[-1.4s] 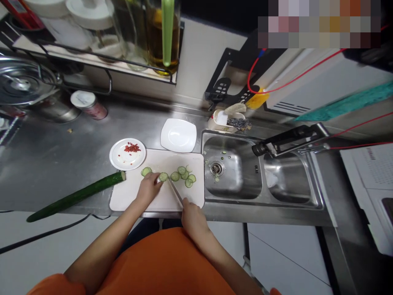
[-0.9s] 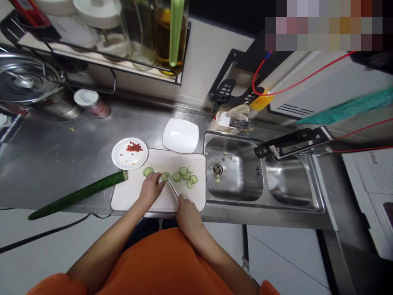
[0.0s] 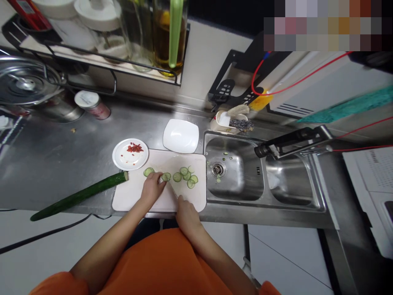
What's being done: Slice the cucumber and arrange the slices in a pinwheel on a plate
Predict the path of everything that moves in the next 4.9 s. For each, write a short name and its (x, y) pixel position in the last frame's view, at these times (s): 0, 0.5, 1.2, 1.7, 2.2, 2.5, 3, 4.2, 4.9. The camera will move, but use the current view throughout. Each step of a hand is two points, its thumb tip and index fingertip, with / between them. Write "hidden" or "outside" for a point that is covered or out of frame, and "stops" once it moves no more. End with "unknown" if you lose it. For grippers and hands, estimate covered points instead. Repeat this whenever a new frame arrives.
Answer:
kitchen knife with black handle: (175, 194) (180, 200) (184, 202) (188, 202) (190, 202) (187, 198) (178, 192) (181, 199) (184, 198)
cucumber slice: (166, 177) (158, 174) (149, 172) (149, 172) (149, 172) (149, 172) (149, 172) (149, 172) hidden
cucumber slice: (177, 177) (177, 177) (177, 176) (177, 177) (178, 177) (167, 176) (167, 175) (168, 176) (150, 172)
left hand: (164, 180)/(163, 174) (156, 175)/(154, 178) (174, 179)/(175, 174) (174, 179)/(175, 176) (173, 178)/(174, 178) (162, 175)/(165, 174) (165, 179)/(166, 175) (164, 175)/(165, 176) (145, 172)/(146, 170)
right hand: (185, 207)/(179, 203) (196, 218)/(187, 212) (200, 221)/(191, 215) (204, 221)/(195, 215) (205, 220)/(197, 214) (201, 216)/(194, 211) (187, 203)/(182, 200) (197, 217)/(189, 213) (198, 214)/(191, 212)

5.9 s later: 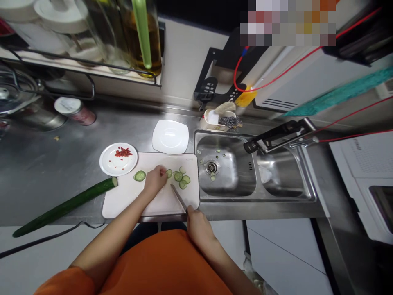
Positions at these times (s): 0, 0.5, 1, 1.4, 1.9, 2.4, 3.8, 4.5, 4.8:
kitchen knife with black handle: (181, 201) (173, 198) (169, 192) (168, 193) (174, 199) (174, 199) (176, 203) (171, 195) (171, 193)
cucumber slice: (169, 173) (159, 177) (160, 176) (160, 176) (160, 178) (141, 175) stops
cucumber slice: (178, 176) (178, 176) (178, 176) (178, 176) (178, 176) (178, 176) (170, 176) (161, 176) (161, 176)
left hand: (166, 174)/(165, 172) (158, 180)/(158, 174) (158, 180)/(158, 174) (158, 180)/(158, 175) (156, 179)/(156, 180) (137, 176)/(136, 176) (166, 175)/(168, 175) (158, 180)/(159, 175) (158, 179)/(159, 175)
right hand: (195, 216)/(188, 214) (185, 209)/(179, 205) (179, 204)/(174, 201) (178, 204)/(173, 200) (189, 216)/(181, 212) (189, 216)/(180, 211) (191, 221)/(183, 215) (181, 205)/(176, 201) (181, 204)/(175, 201)

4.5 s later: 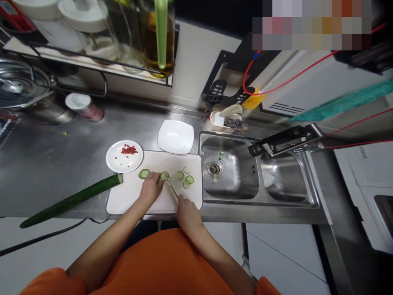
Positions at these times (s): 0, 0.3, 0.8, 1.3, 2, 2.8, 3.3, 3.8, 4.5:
kitchen knife with black handle: (175, 194) (174, 192) (173, 192) (177, 198) (178, 199) (181, 207) (179, 202) (178, 199) (183, 198)
cucumber slice: (165, 175) (164, 175) (165, 175) (165, 177) (145, 173) stops
cucumber slice: (187, 184) (187, 184) (187, 184) (187, 184) (187, 184) (186, 183) (169, 177) (165, 177) (165, 178)
left hand: (162, 179)/(163, 174) (162, 178)/(163, 174) (162, 179)/(162, 174) (160, 178)/(160, 178) (141, 175)/(139, 174) (183, 182)/(183, 181) (166, 176)/(166, 176) (162, 175)/(165, 176) (166, 181)/(163, 175)
right hand: (185, 205)/(179, 201) (184, 204)/(179, 200) (182, 203)/(177, 198) (191, 215)/(184, 210) (193, 216)/(185, 212) (194, 221)/(186, 216) (194, 220)/(186, 214) (191, 217)/(185, 213) (193, 213)/(188, 210)

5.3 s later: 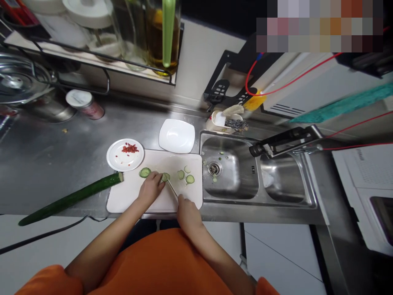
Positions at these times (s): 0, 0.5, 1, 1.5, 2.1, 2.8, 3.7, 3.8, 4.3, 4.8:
kitchen knife with black handle: (174, 192) (174, 192) (177, 199) (179, 199) (180, 201) (181, 205) (178, 197) (178, 197) (177, 194) (175, 191)
cucumber slice: (166, 177) (166, 177) (166, 178) (166, 178) (146, 172) stops
cucumber slice: (190, 179) (190, 179) (190, 179) (190, 179) (190, 179) (191, 179) (165, 176) stops
left hand: (163, 181)/(164, 175) (163, 181)/(164, 175) (164, 182)/(165, 175) (163, 177)/(163, 178) (141, 173)/(141, 171) (188, 180)/(189, 176) (163, 180)/(165, 178) (163, 179)/(164, 177) stops
right hand: (185, 204)/(179, 202) (185, 204)/(179, 201) (191, 213)/(183, 210) (195, 218)/(187, 213) (195, 218)/(187, 213) (195, 219)/(186, 214) (191, 212)/(184, 209) (191, 211)/(184, 208) (187, 207)/(181, 204) (185, 203)/(179, 199)

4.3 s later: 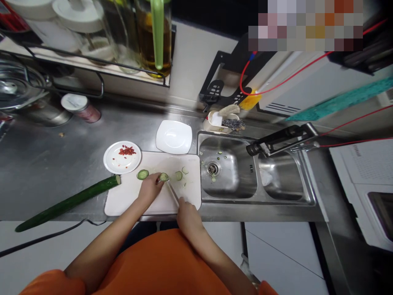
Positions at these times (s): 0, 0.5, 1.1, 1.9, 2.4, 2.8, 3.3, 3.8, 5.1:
kitchen knife with black handle: (175, 195) (173, 192) (172, 191) (176, 197) (182, 194) (196, 186) stops
white square plate: (174, 137) (174, 137) (174, 137) (174, 137) (174, 137) (174, 137) (174, 137) (174, 138) (167, 171)
cucumber slice: (164, 177) (164, 177) (164, 176) (151, 176) (144, 174) hidden hidden hidden (138, 178)
left hand: (163, 180)/(163, 177) (163, 179)/(164, 177) (163, 180)/(163, 177) (150, 176)/(148, 176) (145, 177)/(147, 168) (147, 177)/(151, 175) (143, 180)/(147, 179) (161, 148)/(157, 146) (153, 186)/(149, 184)
right hand: (186, 208)/(180, 205) (183, 204)/(177, 200) (181, 204)/(176, 199) (190, 215)/(183, 211) (188, 211)/(184, 196) (195, 205)/(194, 189) (191, 202)/(191, 188) (193, 150)/(193, 148) (185, 181)/(187, 175)

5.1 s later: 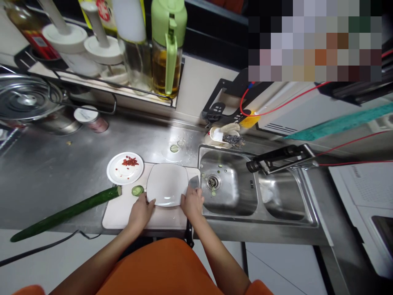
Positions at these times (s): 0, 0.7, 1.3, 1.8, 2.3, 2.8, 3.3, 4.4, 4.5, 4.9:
cucumber slice: (138, 190) (138, 190) (138, 191) (161, 192) (169, 190) (169, 174) (170, 170) stops
left hand: (152, 199)/(149, 197) (132, 191)/(132, 187) (133, 190)/(133, 191) (161, 189)/(160, 189) (167, 183)/(165, 183) (168, 172)/(168, 170) (168, 166)/(169, 166) stops
right hand: (184, 195)/(187, 189) (185, 197)/(187, 188) (177, 197)/(176, 190) (164, 188)/(162, 188) (170, 188)/(168, 190) (173, 178)/(171, 179) (174, 174)/(172, 174) (172, 181)/(169, 177) stops

